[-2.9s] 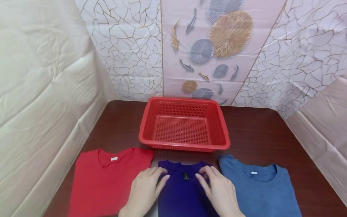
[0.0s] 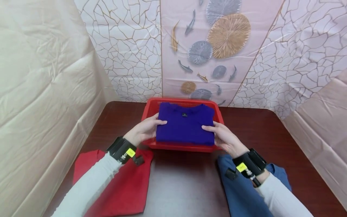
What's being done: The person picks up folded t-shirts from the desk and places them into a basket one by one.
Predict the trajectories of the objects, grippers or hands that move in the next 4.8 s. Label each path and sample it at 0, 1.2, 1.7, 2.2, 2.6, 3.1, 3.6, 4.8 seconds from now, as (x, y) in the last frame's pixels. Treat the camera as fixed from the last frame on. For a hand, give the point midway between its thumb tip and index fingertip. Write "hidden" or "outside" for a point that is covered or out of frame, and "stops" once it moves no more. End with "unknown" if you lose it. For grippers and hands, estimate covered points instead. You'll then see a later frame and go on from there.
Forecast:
folded red t-shirt: (115, 184) (115, 184) (115, 184) (115, 184) (115, 184) (106, 178) (105, 178) (119, 167)
left hand: (171, 116) (175, 127) (175, 129) (138, 154) (91, 166) (85, 168) (86, 169) (94, 152)
right hand: (206, 123) (198, 133) (194, 133) (162, 167) (154, 170) (147, 176) (139, 168) (155, 158)

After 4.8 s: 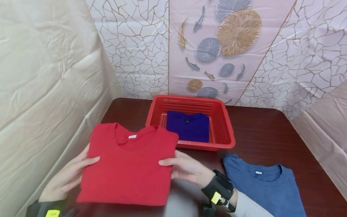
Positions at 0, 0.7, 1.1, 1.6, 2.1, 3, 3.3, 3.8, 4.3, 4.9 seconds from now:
folded red t-shirt: (129, 163) (168, 133) (186, 121) (191, 121) (190, 126) stops
folded blue t-shirt: (264, 192) (264, 192) (264, 192) (264, 192) (264, 192) (264, 192) (264, 192) (264, 192) (269, 196) (267, 194)
left hand: (101, 147) (144, 119) (163, 107) (170, 111) (169, 113) (182, 131) (202, 138) (229, 166) (232, 175) (239, 168)
right hand: (161, 155) (197, 125) (211, 118) (215, 116) (216, 119) (206, 132) (217, 139) (257, 172) (297, 189) (285, 187)

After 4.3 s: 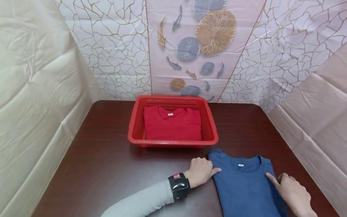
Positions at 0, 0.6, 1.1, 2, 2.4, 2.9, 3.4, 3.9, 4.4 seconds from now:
folded blue t-shirt: (247, 187) (246, 185) (244, 184) (231, 153) (205, 137) (180, 123) (175, 122) (174, 124) (173, 124)
left hand: (216, 170) (222, 163) (225, 162) (206, 127) (182, 115) (160, 107) (155, 108) (159, 109) unknown
right hand: (274, 177) (264, 176) (261, 177) (254, 144) (227, 127) (200, 114) (195, 114) (194, 117) (186, 132)

